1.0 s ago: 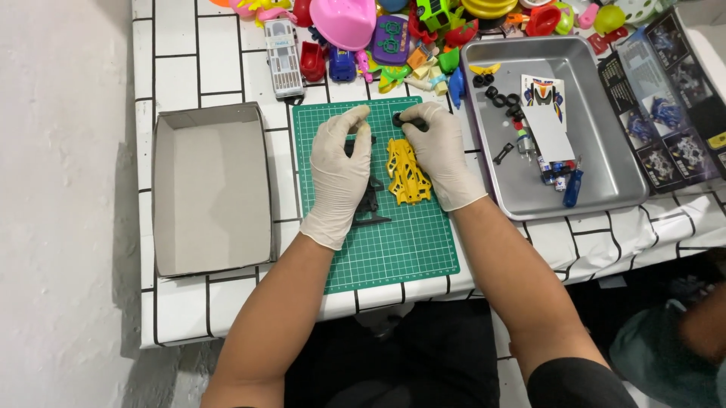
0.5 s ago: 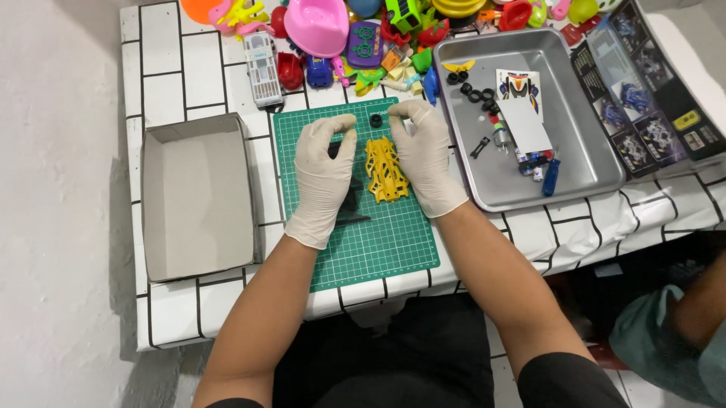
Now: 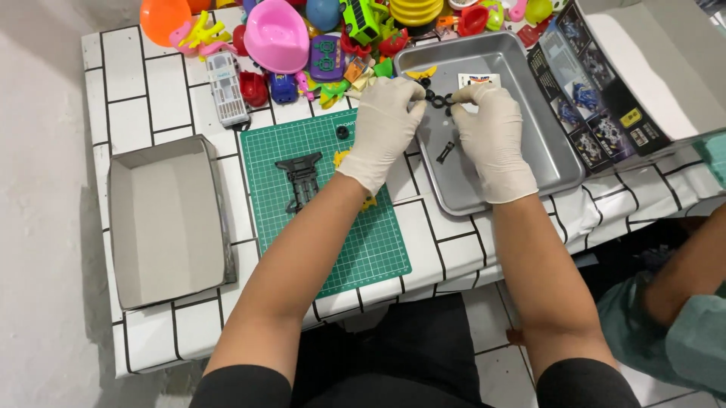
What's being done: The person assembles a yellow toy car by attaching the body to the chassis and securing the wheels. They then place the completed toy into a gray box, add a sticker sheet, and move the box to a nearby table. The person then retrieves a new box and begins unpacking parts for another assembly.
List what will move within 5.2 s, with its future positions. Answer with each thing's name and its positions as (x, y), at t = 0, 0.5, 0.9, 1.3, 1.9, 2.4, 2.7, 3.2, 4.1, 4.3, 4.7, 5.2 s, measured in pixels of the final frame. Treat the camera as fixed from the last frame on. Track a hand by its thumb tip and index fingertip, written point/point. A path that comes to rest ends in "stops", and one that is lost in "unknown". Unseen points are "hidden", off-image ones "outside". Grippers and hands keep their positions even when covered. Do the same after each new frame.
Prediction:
small black wheel rim: (429, 94) hidden hidden hidden (309, 138) (314, 144) (316, 145) (321, 146) (329, 146) stops
black rubber toy tire: (449, 110) (453, 110) (453, 113) (408, 96) (321, 144) stops
left hand: (424, 102)/(424, 99) (422, 85)/(426, 89) (417, 89)/(422, 90) (379, 92)/(384, 73) (309, 138)/(298, 121) (310, 147)/(304, 133) (306, 148)/(306, 134) (311, 148)/(307, 138) (324, 153)/(316, 138) (319, 151)/(315, 136) stops
right hand: (457, 109)/(454, 102) (461, 117)/(452, 104) (460, 116)/(455, 106) (417, 101)/(410, 88) (322, 140)/(324, 131) (327, 148)/(330, 141) (329, 148)/(331, 141) (320, 156)/(327, 139) (326, 154)/(331, 134) (330, 151)/(333, 132) (328, 151)/(332, 134) (331, 151)/(333, 139)

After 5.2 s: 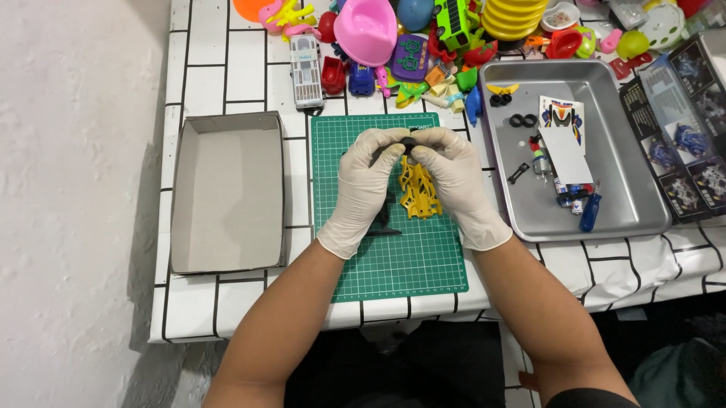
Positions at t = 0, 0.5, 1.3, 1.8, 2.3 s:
small black wheel rim: (408, 143) (409, 145) (410, 144) (429, 115) (409, 120)
black rubber toy tire: (408, 143) (409, 145) (410, 144) (429, 115) (409, 120)
left hand: (402, 142)/(404, 132) (405, 143)/(407, 135) (408, 144)/(407, 131) (389, 137)/(389, 121) (386, 137)/(385, 123)
right hand: (412, 148)/(414, 136) (413, 149)/(414, 140) (418, 144)/(416, 138) (428, 119)/(431, 113) (412, 123)/(411, 120)

